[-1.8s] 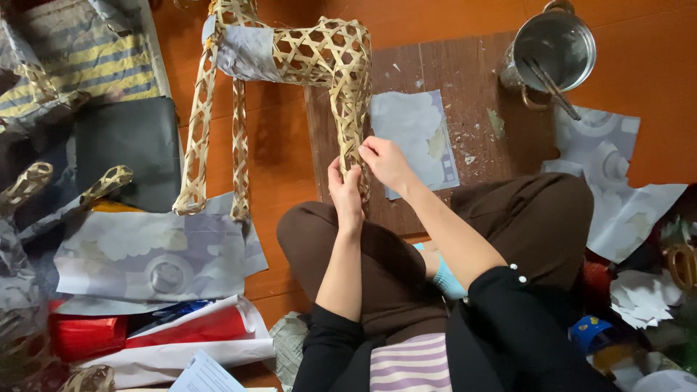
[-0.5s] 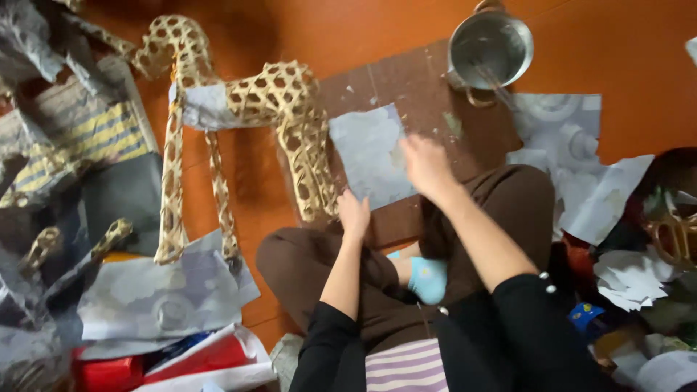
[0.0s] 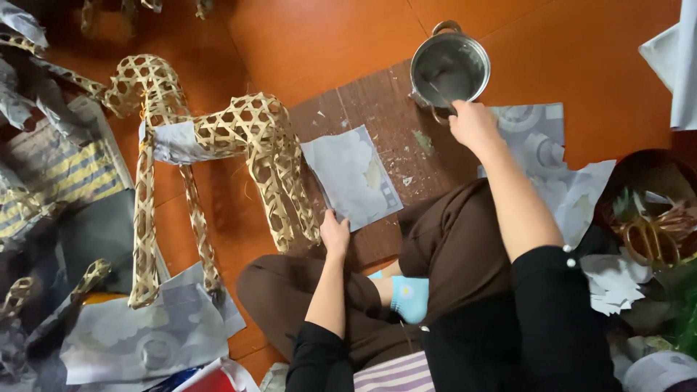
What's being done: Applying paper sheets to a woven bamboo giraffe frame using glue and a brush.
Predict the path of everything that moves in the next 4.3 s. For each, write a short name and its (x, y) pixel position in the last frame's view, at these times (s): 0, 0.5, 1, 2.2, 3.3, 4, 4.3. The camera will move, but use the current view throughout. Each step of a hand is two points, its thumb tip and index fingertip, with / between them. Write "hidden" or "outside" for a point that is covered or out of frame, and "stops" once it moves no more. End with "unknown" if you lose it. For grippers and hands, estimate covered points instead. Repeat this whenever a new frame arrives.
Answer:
two-pronged glue brush: (444, 100) (432, 128) (432, 141) (364, 255) (332, 244) (354, 168) (344, 210)
pale gray paper sheet: (351, 177) (347, 185) (338, 197) (337, 193) stops
right hand: (454, 117)/(457, 107) (442, 154)/(435, 148) (451, 161)/(439, 161) (406, 267)/(405, 256) (378, 254)/(374, 241) (382, 190)/(388, 178) (394, 237)/(376, 207)

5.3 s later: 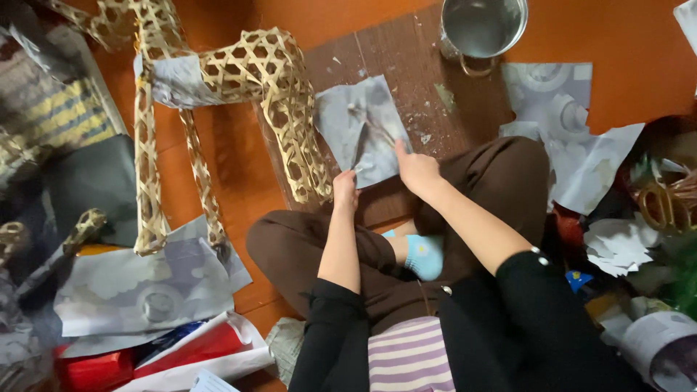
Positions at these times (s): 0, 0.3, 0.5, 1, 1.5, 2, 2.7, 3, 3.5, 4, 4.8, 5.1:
woven bamboo giraffe frame: (218, 76) (218, 76) (218, 76) (218, 76) (218, 76) (218, 76) (178, 107) (137, 162) (89, 191) (113, 166) (177, 148) (156, 166)
two-pronged glue brush: (378, 128) (403, 90) (394, 140) (470, 62) (464, 83) stops
pale gray paper sheet: (363, 131) (362, 128) (362, 130) (362, 130) (363, 135) (364, 172) (366, 161) (405, 229) (398, 280) (355, 186) (355, 171) (353, 167)
left hand: (354, 168)/(357, 165) (353, 169)/(358, 166) (353, 171)/(357, 165) (365, 177)/(367, 177) (358, 181)/(361, 187) (351, 168)/(341, 162) (324, 162)/(324, 158) (264, 182)/(269, 168) (261, 173)/(268, 159) (313, 167)/(329, 164) (327, 162)/(324, 148) (328, 161)/(324, 148)
right hand: (410, 158)/(404, 137) (418, 137)/(421, 116) (418, 161)/(417, 141) (483, 68)/(462, 76) (370, 181)/(364, 177) (362, 219)/(356, 214) (400, 184)/(394, 179) (430, 241)/(417, 238) (438, 260)/(430, 252) (337, 130)/(320, 107) (341, 95)/(340, 60) (324, 150)/(335, 116)

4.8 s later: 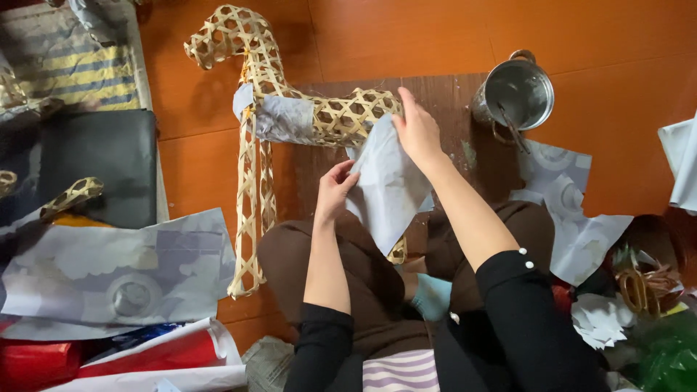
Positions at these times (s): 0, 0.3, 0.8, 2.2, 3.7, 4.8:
pale gray paper sheet: (387, 187) (386, 183) (376, 176) stops
left hand: (357, 175)/(354, 161) (357, 174)/(354, 161) (357, 170)/(347, 155) (385, 170)/(390, 165) (378, 178)/(378, 166) (368, 171)/(374, 163)
right hand: (393, 116)/(402, 85) (366, 162)/(387, 132) (363, 163)/(402, 132) (414, 136)/(411, 124) (398, 190)/(399, 172) (377, 126)/(383, 102)

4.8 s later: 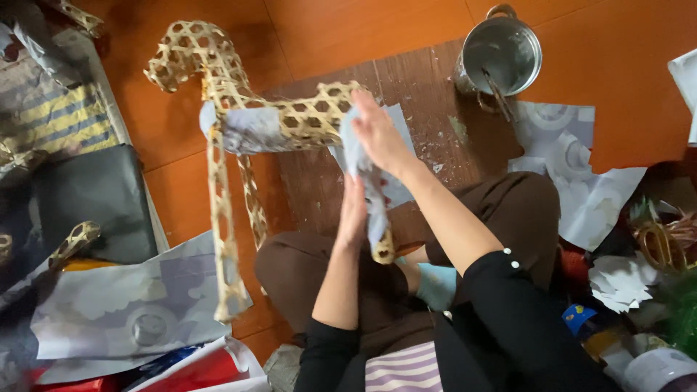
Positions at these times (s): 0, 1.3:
woven bamboo giraffe frame: (294, 124) (200, 116)
two-pronged glue brush: (498, 96) (475, 76)
pale gray paper sheet: (366, 169) (268, 150)
pale gray paper sheet: (394, 183) (363, 147)
left hand: (350, 172)/(358, 161) (349, 181)/(347, 175)
right hand: (352, 123)/(356, 94) (482, 92)/(486, 82)

